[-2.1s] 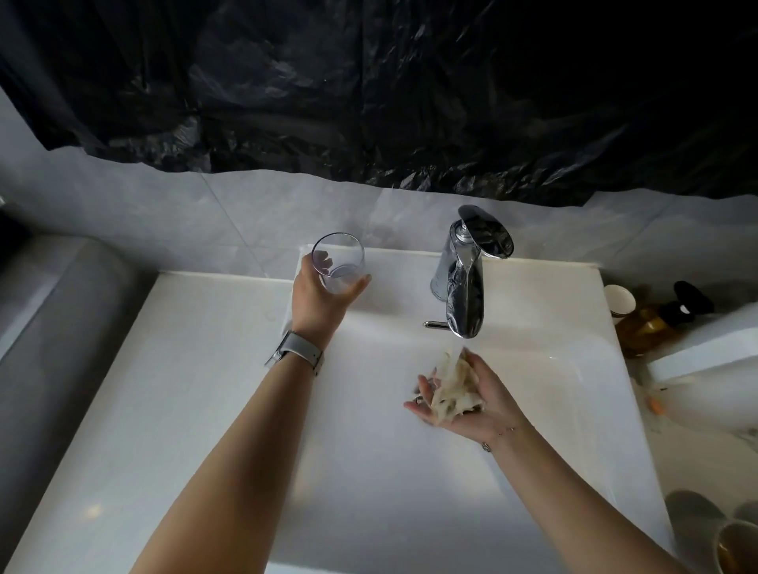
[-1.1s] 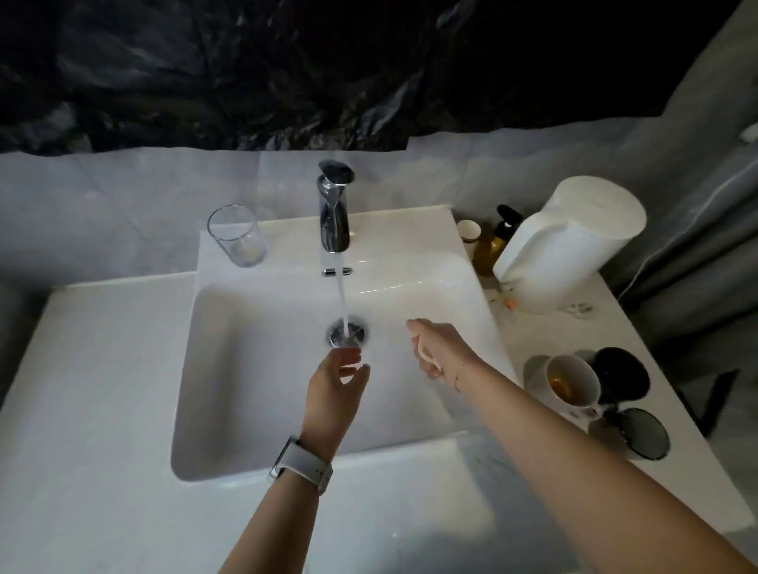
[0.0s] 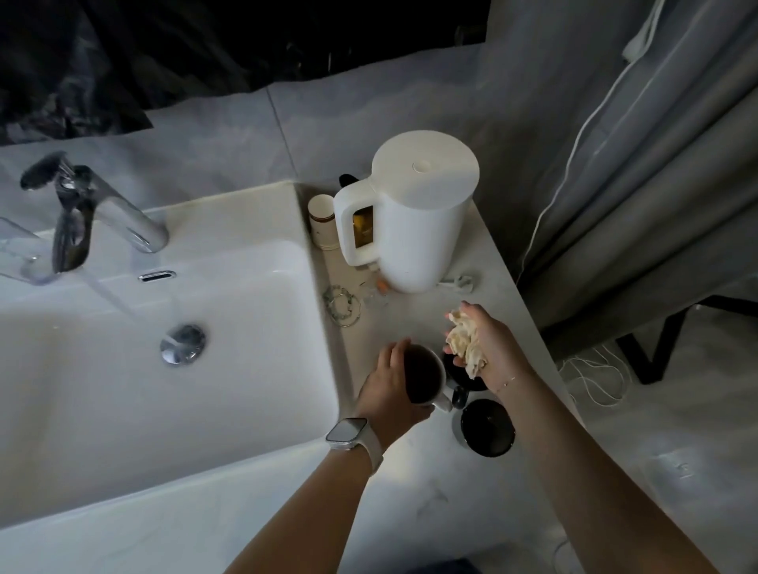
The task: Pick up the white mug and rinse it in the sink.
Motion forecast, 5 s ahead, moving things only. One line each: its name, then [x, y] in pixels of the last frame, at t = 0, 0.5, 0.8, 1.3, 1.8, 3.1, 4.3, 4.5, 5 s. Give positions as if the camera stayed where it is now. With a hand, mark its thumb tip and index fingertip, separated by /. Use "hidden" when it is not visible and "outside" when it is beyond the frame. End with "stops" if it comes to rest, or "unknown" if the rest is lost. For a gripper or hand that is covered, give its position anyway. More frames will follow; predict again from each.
white mug: [420, 375] [327, 338] [197, 340] [80, 349] [132, 312] [140, 321] [155, 336] stops
cream cleaning cloth: [465, 342] [410, 340] [260, 350] [127, 356] [171, 315] [149, 285] hidden hidden [166, 323]
left hand: [434, 406]/[407, 337] [366, 377]/[307, 305] [229, 376]/[170, 307] [83, 372]/[53, 313] [149, 340]/[125, 297] [86, 304]/[152, 298] [125, 309]/[147, 314] [122, 309]/[146, 311] [110, 310]/[151, 314]
right hand: [459, 304]/[442, 321] [389, 302]/[382, 318] [222, 333]/[233, 346] [103, 352]/[105, 345] [147, 310]/[156, 305] [146, 295]/[147, 276] [155, 327]/[147, 328] [170, 328]/[155, 336] [173, 323]/[147, 314]

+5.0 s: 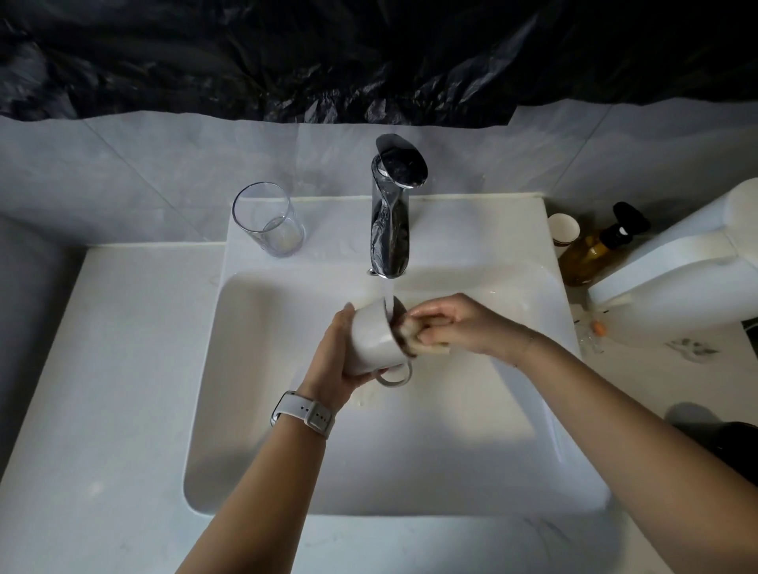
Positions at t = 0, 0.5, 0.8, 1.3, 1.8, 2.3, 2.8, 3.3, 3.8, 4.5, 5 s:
white mug: [378, 336] [374, 336] [385, 329] [380, 343] [390, 352] [393, 348] [394, 345] [397, 319] [386, 306] [381, 311] [383, 329]
cream cleaning cloth: [417, 335] [405, 335] [418, 337] [426, 334] [398, 329] [401, 318] [410, 316] [432, 380] [407, 368] [403, 377] [397, 321]
left hand: [353, 304]/[378, 312] [348, 306]/[368, 318] [352, 298]/[365, 310] [346, 315]/[354, 325] [363, 319]/[372, 319] [363, 315]/[372, 315] [360, 313]/[370, 313] [359, 289]/[385, 306] [385, 370]/[381, 357] [361, 343]/[370, 353] [359, 326]/[359, 360]
right hand: [422, 337]/[401, 321] [402, 349]/[392, 318] [396, 308]/[394, 311] [419, 334]/[413, 317] [394, 341]/[402, 337] [404, 319]/[389, 309] [405, 316]/[395, 303] [424, 336]/[438, 353] [409, 318]/[416, 344] [392, 326]/[407, 361] [401, 319]/[381, 307]

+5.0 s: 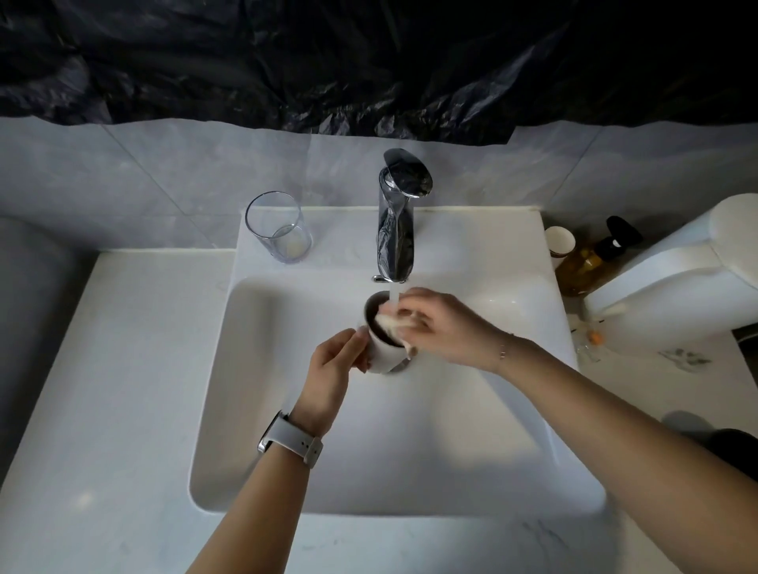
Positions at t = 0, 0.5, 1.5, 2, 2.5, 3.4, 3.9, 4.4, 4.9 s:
white mug: [386, 333] [383, 327] [391, 332] [387, 345] [382, 346] [394, 350] [376, 339] [384, 351] [388, 352]
cream cleaning cloth: [400, 325] [401, 329] [404, 336] [405, 342] [447, 340] [426, 356] [384, 361] [409, 316] [433, 332]
left hand: [364, 329]/[363, 362] [378, 335]/[379, 364] [390, 342]/[390, 371] [367, 350]/[371, 382] [354, 346]/[357, 379] [365, 352]/[358, 369] [358, 348]/[347, 362] [354, 350]/[345, 367] [347, 344]/[329, 365]
right hand: [404, 323]/[385, 311] [380, 321]/[373, 311] [397, 327]/[393, 328] [433, 344]/[401, 348] [458, 335]/[446, 323] [422, 357]/[409, 334] [391, 364]/[378, 346] [401, 319]/[402, 302] [421, 321]/[423, 328]

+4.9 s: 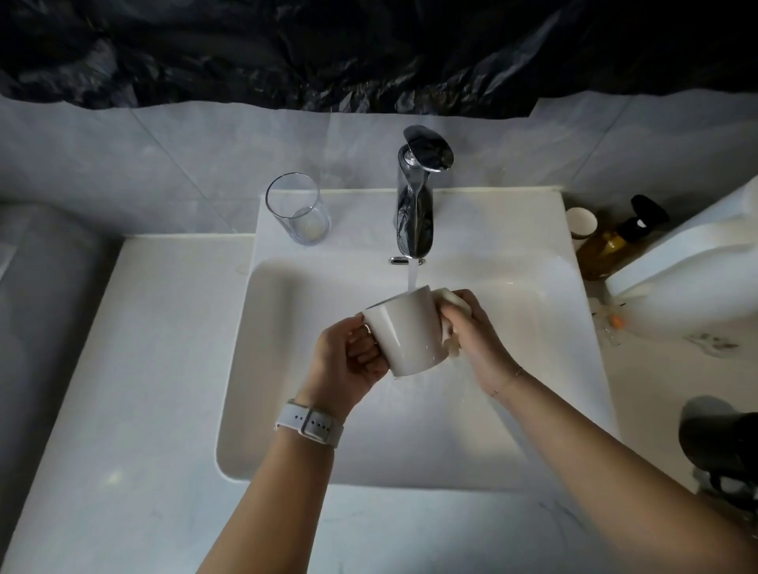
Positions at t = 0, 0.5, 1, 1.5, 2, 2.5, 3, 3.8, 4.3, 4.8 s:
white mug: [406, 331] [415, 322] [397, 314] [392, 308] [421, 318] [408, 311] [433, 318] [415, 320] [405, 296] [409, 308]
cream cleaning cloth: [451, 312] [459, 309] [427, 312] [412, 300] [451, 282] [446, 330] hidden hidden hidden hidden
left hand: [366, 323]/[349, 342] [366, 288]/[381, 296] [362, 275]/[416, 286] [362, 275]/[409, 281] [389, 268]/[416, 292] [366, 290]/[378, 307] [400, 338]/[392, 353] [394, 329]/[395, 349] [391, 311]/[391, 329] [383, 308]/[377, 331]
right hand: [439, 301]/[441, 308] [426, 306]/[437, 294] [434, 302]/[420, 295] [414, 307]/[404, 290] [447, 281]/[436, 276] [433, 299]/[428, 300] [459, 269]/[446, 278] [431, 322]/[423, 330] [423, 311]/[408, 298] [459, 311]/[438, 328]

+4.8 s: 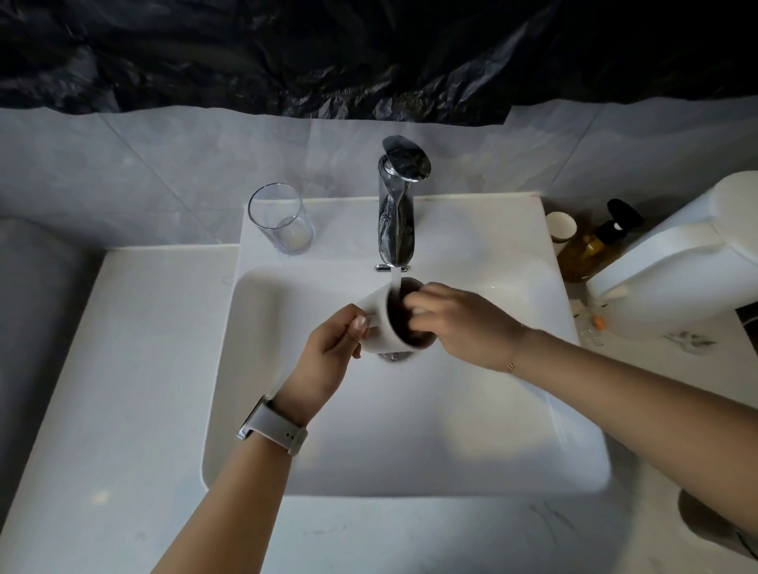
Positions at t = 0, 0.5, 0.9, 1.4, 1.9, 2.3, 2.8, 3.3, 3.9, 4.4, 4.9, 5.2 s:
white mug: [393, 316] [407, 330] [403, 325] [392, 326] [405, 326] [397, 323] [397, 351] [401, 346] [356, 347] [375, 351] [388, 346] [385, 336]
cream cleaning cloth: hidden [457, 367] [421, 371] [457, 372] [433, 370] [423, 378] [399, 326] [388, 309] [385, 301] [381, 321] [415, 316] [416, 302]
left hand: [367, 316]/[361, 339] [369, 321]/[367, 348] [386, 345]/[367, 308] [366, 328]/[380, 294] [369, 318]/[352, 298] [372, 308]/[392, 311] [375, 324]/[393, 329] [371, 325]/[387, 345] [316, 343]/[345, 329] [343, 335]/[363, 334] [352, 335]/[368, 338] [345, 319]/[365, 326]
right hand: [443, 317]/[423, 334] [423, 334]/[421, 332] [424, 328]/[420, 332] [433, 323]/[427, 311] [425, 304]/[414, 360] [402, 327]/[410, 355] [388, 333]/[386, 309] [392, 312]/[383, 298] [377, 263]/[375, 283] [381, 320]/[366, 301] [415, 316]/[397, 308] [410, 298]/[396, 292]

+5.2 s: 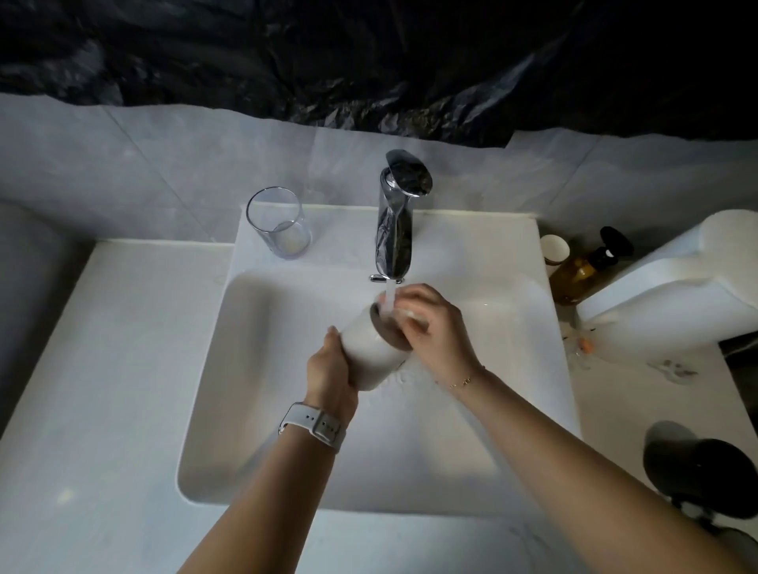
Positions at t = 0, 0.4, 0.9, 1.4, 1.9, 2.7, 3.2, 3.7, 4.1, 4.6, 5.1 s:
white mug: [374, 347] [368, 332] [390, 350] [385, 329] [378, 335] [367, 359] [322, 341] [318, 267] [328, 219] stops
cream cleaning cloth: [409, 315] [414, 315] [414, 329] [438, 368] [421, 382] [411, 415] [339, 407] [319, 340] [321, 285] [323, 322] [439, 424]
left hand: [336, 327]/[356, 336] [337, 305]/[345, 331] [377, 324]/[363, 354] [386, 339]/[374, 340] [365, 340]/[359, 321] [313, 378]/[322, 355] [262, 373]/[270, 351] [272, 253]/[232, 206] [282, 236]/[251, 193] [276, 245]/[236, 208] [343, 391]/[354, 381]
right hand: [402, 310]/[389, 303] [414, 313]/[400, 300] [412, 325]/[400, 318] [409, 332]/[432, 350] [416, 355]/[416, 366] [392, 394]/[410, 395] [340, 358]/[340, 386] [333, 287]/[324, 288] [339, 237]/[337, 252] [350, 271]/[326, 308] [423, 390]/[420, 382]

